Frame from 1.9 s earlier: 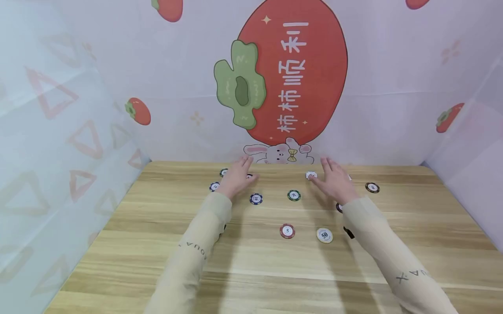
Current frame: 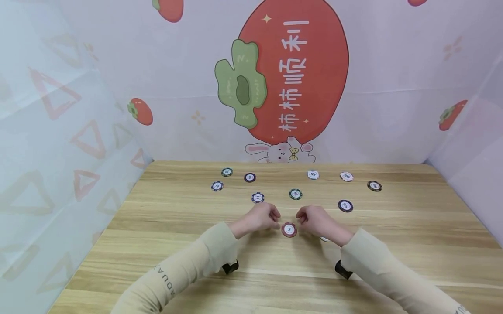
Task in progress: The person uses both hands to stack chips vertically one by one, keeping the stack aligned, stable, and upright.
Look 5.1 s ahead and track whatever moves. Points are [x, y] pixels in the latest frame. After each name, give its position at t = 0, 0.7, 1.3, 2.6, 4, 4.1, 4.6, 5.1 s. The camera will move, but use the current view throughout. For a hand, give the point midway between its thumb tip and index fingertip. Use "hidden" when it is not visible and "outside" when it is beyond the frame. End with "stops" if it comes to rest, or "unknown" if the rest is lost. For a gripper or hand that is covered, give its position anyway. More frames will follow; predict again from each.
red poker chip: [289, 229] [289, 230] [289, 236] [290, 248] stops
left hand: [276, 224] [284, 232] [284, 238] [284, 252] stops
right hand: [297, 224] [289, 233] [288, 239] [298, 244] [321, 235] [321, 236] [324, 234] [318, 237]

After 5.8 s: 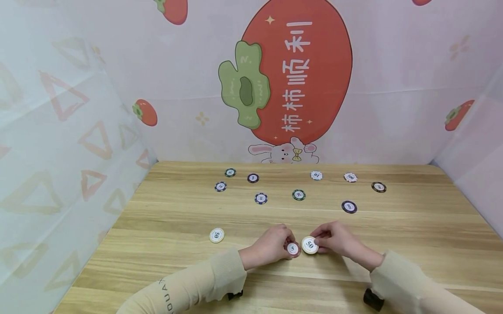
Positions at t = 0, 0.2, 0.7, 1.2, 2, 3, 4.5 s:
white 50 poker chip: [310, 245] [307, 246] [299, 247] [295, 249] stops
right hand: [310, 243] [307, 244] [300, 246] [296, 246] [294, 248] [306, 226] [342, 208]

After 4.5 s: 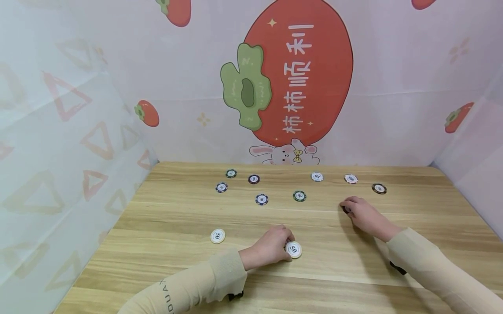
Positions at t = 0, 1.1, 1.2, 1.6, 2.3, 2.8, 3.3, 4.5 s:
purple poker chip: [348, 208] [350, 212] [349, 212] [344, 218] [330, 229] [319, 234] [310, 241] [297, 248]
right hand: [343, 210] [346, 209] [346, 209] [342, 214] [328, 224] [318, 230] [310, 237] [299, 247]

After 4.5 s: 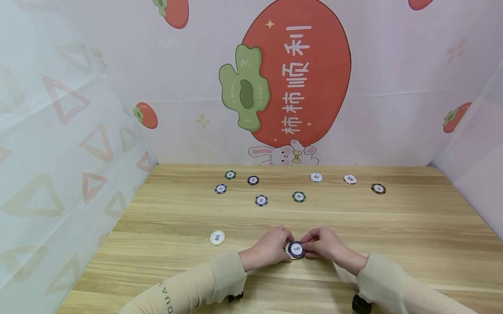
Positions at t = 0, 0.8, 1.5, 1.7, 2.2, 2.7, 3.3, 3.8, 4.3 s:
right hand: [299, 248] [297, 248] [298, 221] [298, 214] [296, 202] [294, 196] [294, 199] [294, 199] [298, 204]

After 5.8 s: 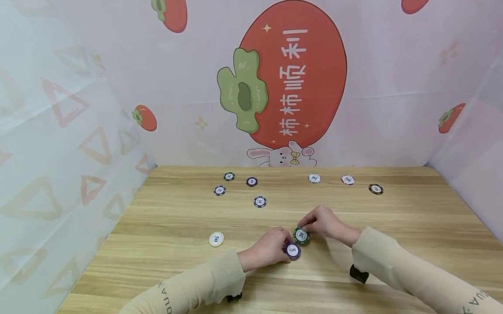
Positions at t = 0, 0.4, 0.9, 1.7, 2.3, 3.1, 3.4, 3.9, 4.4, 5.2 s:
green poker chip: [301, 235] [300, 240] [299, 245] [292, 250] stops
right hand: [298, 229] [298, 235] [299, 242] [294, 248] [294, 246] [314, 214] [324, 209] [340, 199] [352, 191] [365, 189]

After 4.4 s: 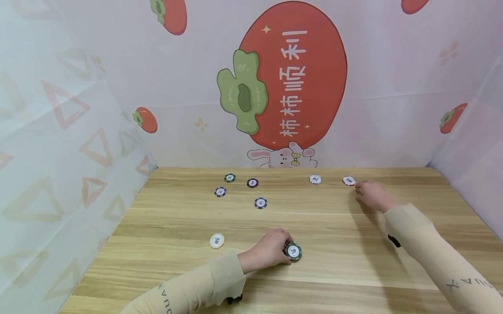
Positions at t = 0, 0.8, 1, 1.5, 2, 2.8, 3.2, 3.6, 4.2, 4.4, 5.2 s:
black and orange poker chip: [375, 190] [373, 189] [372, 188] [374, 190] [376, 193] [366, 200] [358, 206] [350, 213] [341, 219] [337, 221] [321, 232]
right hand: [353, 192] [366, 190] [368, 190] [371, 190] [372, 191] [361, 198] [354, 201] [346, 209] [338, 215] [334, 217] [319, 229]

